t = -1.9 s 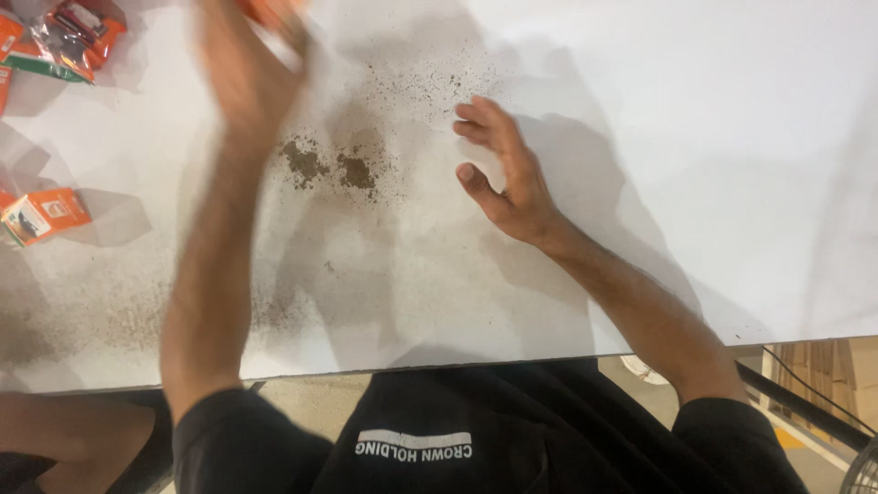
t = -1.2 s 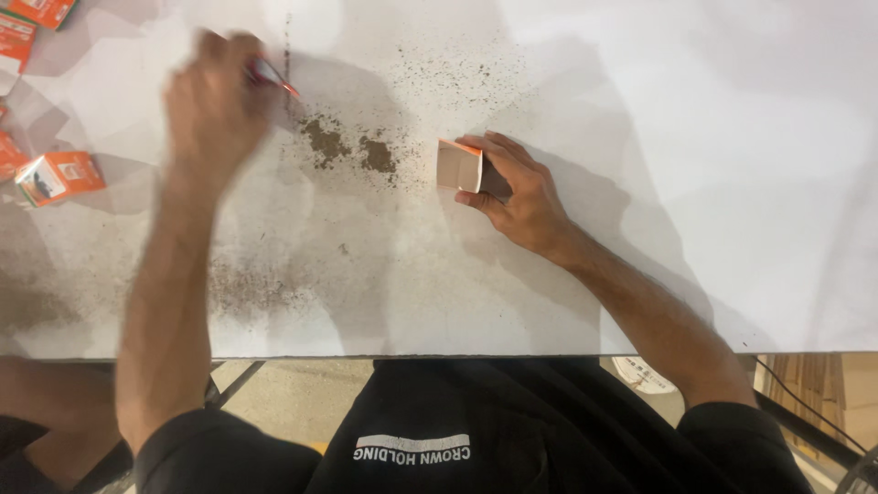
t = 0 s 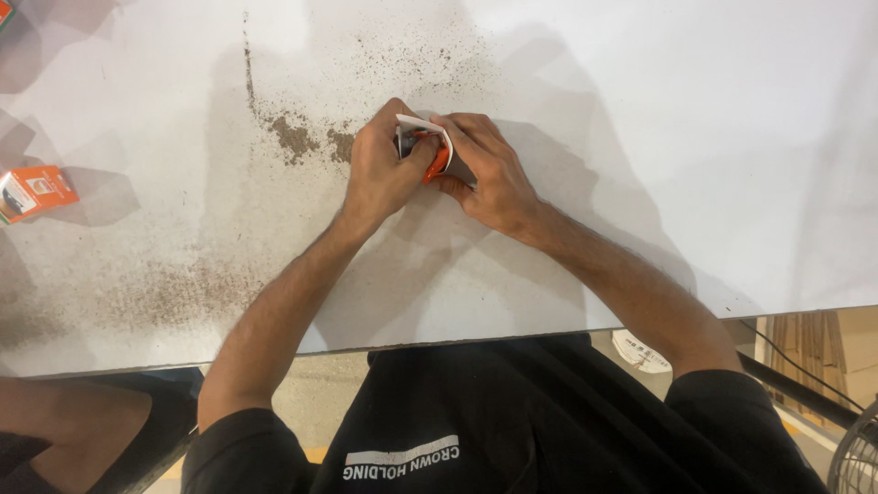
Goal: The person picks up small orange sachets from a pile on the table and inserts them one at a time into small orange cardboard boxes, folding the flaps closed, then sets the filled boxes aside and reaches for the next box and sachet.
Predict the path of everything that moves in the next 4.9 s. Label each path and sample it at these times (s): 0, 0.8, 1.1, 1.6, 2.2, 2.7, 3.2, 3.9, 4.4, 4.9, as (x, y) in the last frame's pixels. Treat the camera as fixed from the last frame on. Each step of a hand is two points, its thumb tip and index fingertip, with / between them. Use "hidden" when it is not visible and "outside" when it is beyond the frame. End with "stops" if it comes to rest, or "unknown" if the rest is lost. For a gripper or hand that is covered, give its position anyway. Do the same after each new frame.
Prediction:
small orange cardboard box: (428, 148) (420, 152) (424, 155) (438, 152) (492, 53) hidden hidden hidden hidden hidden
small orange cardboard box: hidden hidden hidden hidden hidden (498, 65) (493, 70) (464, 147) (457, 150) (446, 132)
orange sachet: hidden hidden hidden hidden hidden hidden outside (392, 148) (441, 165) (442, 128)
orange sachet: hidden hidden hidden hidden hidden hidden hidden (434, 182) (433, 211) (433, 211)
left hand: (431, 138)/(423, 132) (418, 154)/(414, 137) (413, 146)/(421, 139) (432, 181)/(430, 159) (373, 93)/(360, 41) (459, 107)/(483, 58) outside (426, 203)/(411, 193) (449, 172)/(425, 143) (437, 128)/(429, 111)
right hand: (433, 185)/(430, 119) (436, 179)/(426, 146) (437, 180)/(438, 161) (443, 178)/(458, 144) (470, 113)/(506, 50) (496, 96)/(489, 49) (515, 84)/(483, 50) (452, 178)/(456, 128) (447, 177)/(445, 129) (447, 167)/(452, 103)

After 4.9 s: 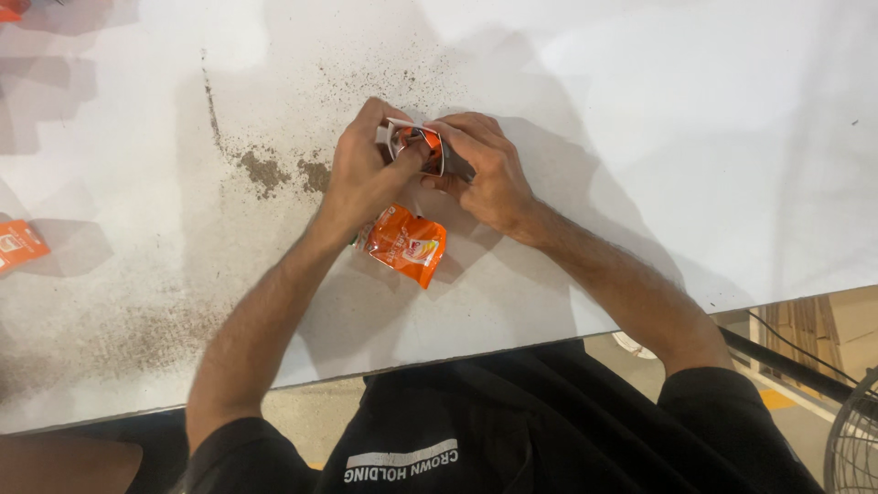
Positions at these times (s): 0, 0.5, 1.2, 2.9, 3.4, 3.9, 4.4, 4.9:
small orange cardboard box: (423, 151) (417, 144) (418, 144) outside hidden hidden hidden hidden
orange sachet: (405, 244) (405, 244) (405, 244) (405, 244) (405, 244) (413, 223) (418, 162) (414, 151)
small orange cardboard box: hidden (220, 17) (220, 17) (229, 17) (443, 151) (443, 162) (431, 165) (420, 152)
left hand: (414, 147)/(405, 130) (400, 150)/(396, 126) (412, 140)/(406, 131) (211, 41)/(191, 26) (390, 255)/(429, 218) (426, 219)/(400, 209) (444, 182)/(429, 174) (417, 152)/(409, 139)
right hand: (428, 183)/(426, 121) (424, 176)/(450, 118) (424, 175)/(433, 143) (443, 126)/(494, 55) (433, 181)/(437, 113) (443, 187)/(436, 145) (429, 193)/(431, 145) (429, 188)/(431, 129)

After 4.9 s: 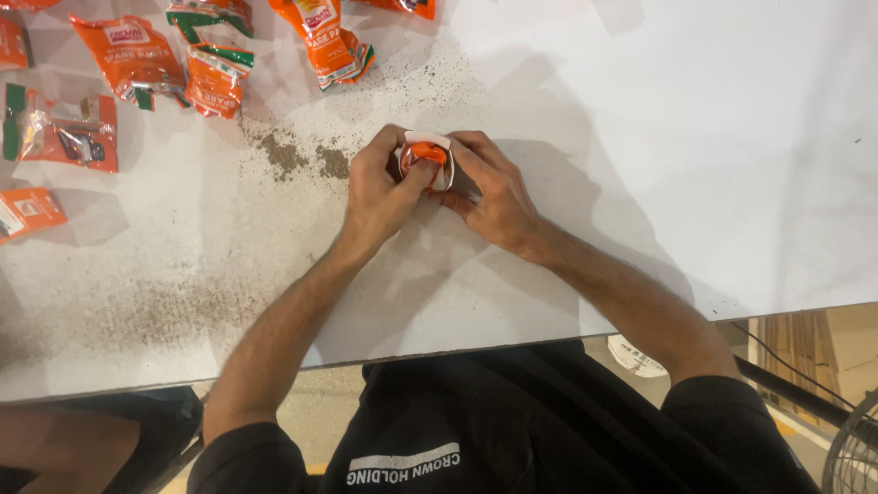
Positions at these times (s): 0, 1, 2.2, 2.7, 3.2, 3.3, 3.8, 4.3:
small orange cardboard box: (429, 162) (435, 163) (459, 118) hidden hidden hidden hidden hidden
small orange cardboard box: hidden hidden hidden hidden (427, 148) (421, 150) (439, 156) (408, 146)
orange sachet with green edge: (218, 80) (218, 80) (218, 80) (218, 80) (231, 33) (279, 77) (422, 140) (408, 134)
left hand: (426, 161)/(419, 148) (431, 171)/(429, 140) (417, 181)/(422, 139) (126, 3)/(123, 7) (255, 67)/(232, 32) (294, 104)/(294, 74) (431, 185)/(419, 147) (400, 139)/(401, 127)
right hand: (436, 199)/(442, 140) (440, 189)/(442, 171) (457, 138)/(466, 89) (432, 154)/(456, 74) (420, 182)/(425, 121) (423, 184)/(428, 125) (429, 182)/(431, 126) (420, 180)/(428, 122)

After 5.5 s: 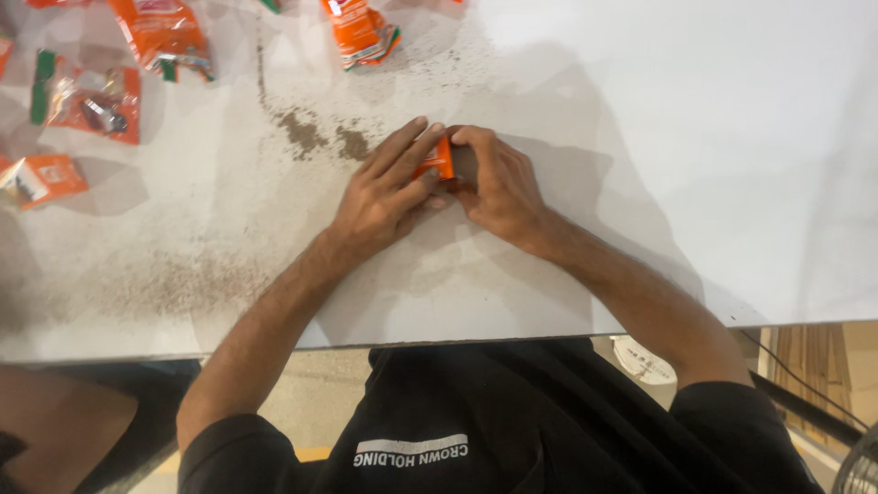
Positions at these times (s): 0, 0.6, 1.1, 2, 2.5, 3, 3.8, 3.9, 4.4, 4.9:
small orange cardboard box: (44, 180) (66, 144) (464, 130) (461, 151) (447, 148) (438, 144) (444, 160) (445, 155) (437, 150) hidden
orange sachet with green edge: (359, 30) (359, 30) (347, 2) (441, 142) (445, 152) (436, 140) hidden hidden hidden hidden
left hand: (443, 195)/(431, 177) (150, 149)/(82, 122) (352, 52)/(373, 21) (446, 148)/(433, 157) (424, 149)/(422, 150) (428, 146)/(425, 130) (434, 180)/(437, 152) (441, 185)/(436, 160) (435, 184)/(443, 161) outside
right hand: (446, 183)/(460, 136) (433, 177)/(450, 104) (456, 164)/(472, 100) (443, 182)/(451, 128) (448, 187)/(454, 130) (441, 187)/(452, 121) (449, 180)/(461, 154) (453, 181)/(466, 148) (453, 169)/(462, 112) (444, 163)/(455, 93)

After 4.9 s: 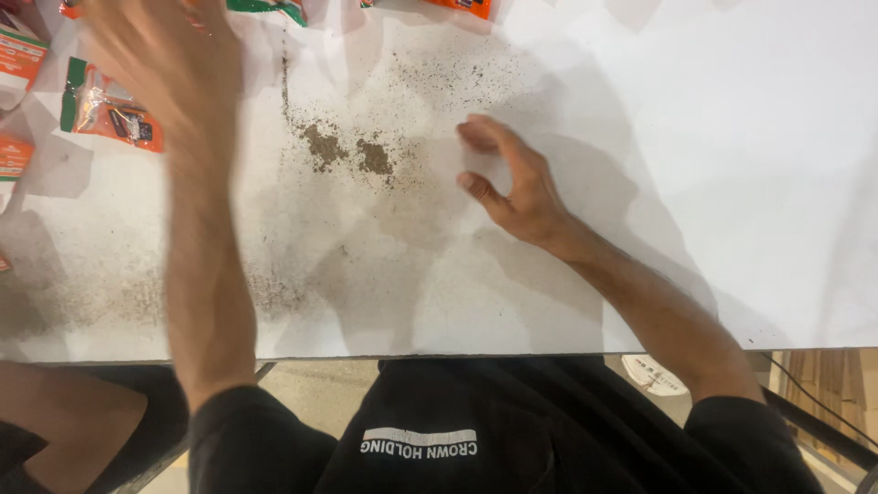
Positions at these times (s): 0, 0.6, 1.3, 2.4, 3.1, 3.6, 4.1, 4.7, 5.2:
small orange cardboard box: hidden (456, 168) (465, 185) (441, 180) (445, 180) (480, 115) (581, 14) (581, 14) hidden
orange sachet with green edge: (208, 50) (221, 50) (441, 181) hidden hidden hidden hidden hidden hidden
clear and orange sachet: (112, 107) (112, 107) (112, 107) (112, 107) (112, 107) (112, 107) (112, 107) (157, 117) (431, 197)
left hand: outside (231, 90)/(235, 62) (438, 209)/(442, 182) (439, 163)/(437, 161) (449, 199)/(440, 186) (375, 161)/(359, 124) (113, 41)/(109, 37) (179, 143)/(183, 121) (421, 202)/(426, 192)
right hand: (459, 186)/(472, 117) (451, 194)/(459, 134) (445, 213)/(454, 159) (446, 202)/(449, 177) (453, 198)/(469, 161) (488, 158)/(515, 106) (460, 169)/(485, 103) (439, 212)/(440, 163) (449, 213)/(448, 160)

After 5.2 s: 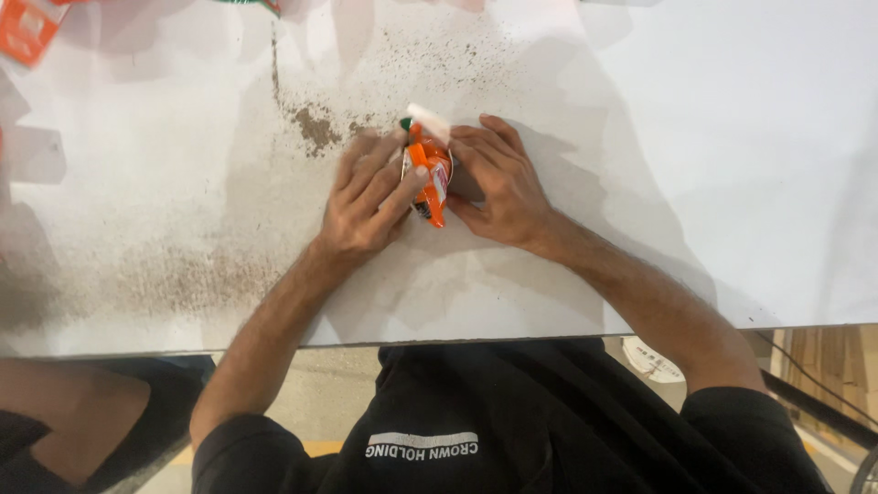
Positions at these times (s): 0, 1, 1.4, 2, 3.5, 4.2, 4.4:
small orange cardboard box: (436, 162) (419, 158) (428, 163) (431, 170) outside hidden hidden
orange sachet with green edge: (252, 4) (252, 4) (252, 4) hidden hidden (452, 156) (455, 143)
left hand: (419, 185)/(423, 174) (409, 175)/(422, 148) (408, 158)/(414, 147) (432, 190)/(421, 180) unknown
right hand: (448, 197)/(446, 141) (448, 191)/(427, 150) (449, 189)/(439, 163) (447, 197)/(452, 149) (444, 183)/(451, 119) (443, 184)/(447, 132) (444, 188)/(445, 133)

